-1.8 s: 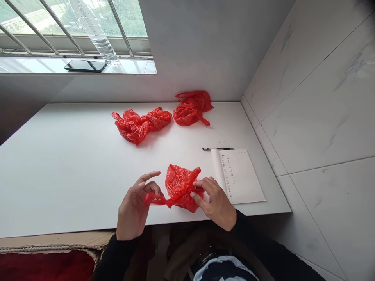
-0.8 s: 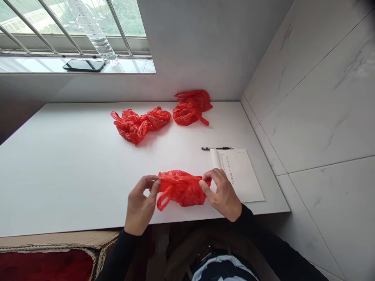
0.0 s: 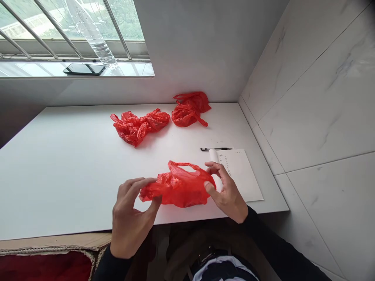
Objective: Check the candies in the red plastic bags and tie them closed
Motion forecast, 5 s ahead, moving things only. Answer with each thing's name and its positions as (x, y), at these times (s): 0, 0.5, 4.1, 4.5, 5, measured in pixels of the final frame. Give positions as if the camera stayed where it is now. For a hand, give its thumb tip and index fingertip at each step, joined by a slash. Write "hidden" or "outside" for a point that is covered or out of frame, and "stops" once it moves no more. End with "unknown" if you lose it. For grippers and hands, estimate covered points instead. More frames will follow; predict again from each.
red plastic bag of candies: (182, 187) (176, 191) (179, 200) (185, 198) (192, 198)
left hand: (159, 191)/(158, 183) (131, 184)/(142, 183) (164, 214)/(148, 181) (166, 211)/(161, 192) (161, 212)/(169, 209)
right hand: (207, 183)/(205, 167) (212, 202)/(202, 194) (201, 208)/(190, 197) (204, 211)/(196, 209) (235, 209)/(224, 216)

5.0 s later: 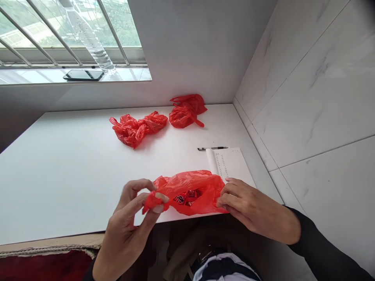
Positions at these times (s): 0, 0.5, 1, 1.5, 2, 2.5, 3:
red plastic bag of candies: (189, 193) (198, 199) (190, 196) (188, 213) (185, 207) (183, 193) (180, 195)
left hand: (159, 205)/(166, 202) (208, 218)/(201, 178) (181, 190)/(190, 196) (169, 202)/(188, 193) (165, 208)/(182, 195) unknown
right hand: (229, 202)/(219, 209) (222, 213)/(211, 222) (198, 211)/(196, 209) (189, 194)/(176, 189) (192, 199)/(192, 196) (214, 194)/(216, 201) (180, 194)/(180, 172)

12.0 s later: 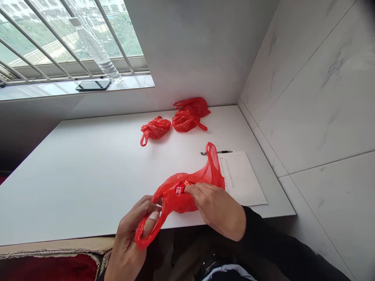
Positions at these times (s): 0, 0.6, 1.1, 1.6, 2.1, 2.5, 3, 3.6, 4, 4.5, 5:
red plastic bag of candies: (180, 194) (182, 205) (180, 207) (181, 209) (183, 208) (186, 209) (182, 212) (186, 206) (184, 202) stops
left hand: (155, 212)/(157, 221) (149, 201)/(154, 210) unknown

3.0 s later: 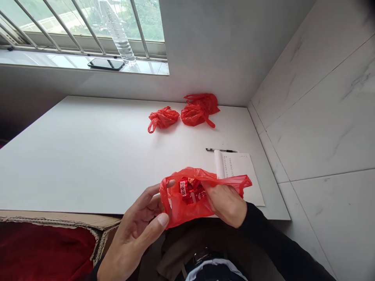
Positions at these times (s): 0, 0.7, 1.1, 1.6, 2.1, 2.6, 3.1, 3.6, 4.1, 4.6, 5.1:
red plastic bag of candies: (190, 196) (189, 194) (188, 189) (187, 190) (188, 190) (188, 189) (188, 188) stops
dark red candy packet with checkered ends: hidden hidden (193, 179) (197, 176) (197, 181) (196, 182) (195, 182) (196, 181) (200, 182) (195, 182) (191, 177)
left hand: (166, 207)/(168, 182) (166, 204)/(170, 181) (164, 202)/(169, 180) (164, 201)/(170, 177) (166, 199)/(168, 177) (165, 201)/(169, 178) (166, 199)/(169, 177) (169, 196)/(170, 177) (168, 199)/(171, 175) (169, 198)/(170, 175) (165, 197)/(167, 175)

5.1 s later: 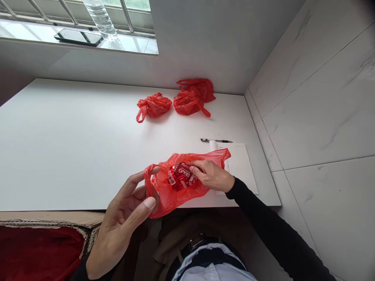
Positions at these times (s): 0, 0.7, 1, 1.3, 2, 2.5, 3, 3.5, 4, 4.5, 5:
red plastic bag of candies: (179, 182) (181, 182) (183, 180) (188, 170) (186, 170) (185, 170) (184, 171) (184, 171) (184, 171) (186, 171) (180, 180)
dark red candy packet with checkered ends: (185, 171) (185, 179) (183, 172) (174, 177) (179, 181) (182, 184) (180, 189) (179, 192) (178, 195) (177, 195) (188, 172)
left hand: (153, 195)/(156, 170) (156, 193)/(158, 169) (160, 188)/(159, 169) (174, 189)/(173, 180) (176, 193)/(174, 185) (172, 193)/(173, 195) (171, 191)/(171, 198) (171, 192)/(172, 197) (170, 194)/(175, 194) (169, 193)/(174, 191) (145, 187)/(153, 190)
right hand: (191, 166)/(187, 176) (193, 176)/(184, 174) (193, 174)/(184, 164) (182, 188)/(180, 180) (184, 186)/(183, 184) (184, 188)/(184, 186) (183, 191)/(181, 189) (184, 193)/(183, 179) (186, 190)/(181, 188) (188, 189)/(181, 188) (197, 177)/(189, 163)

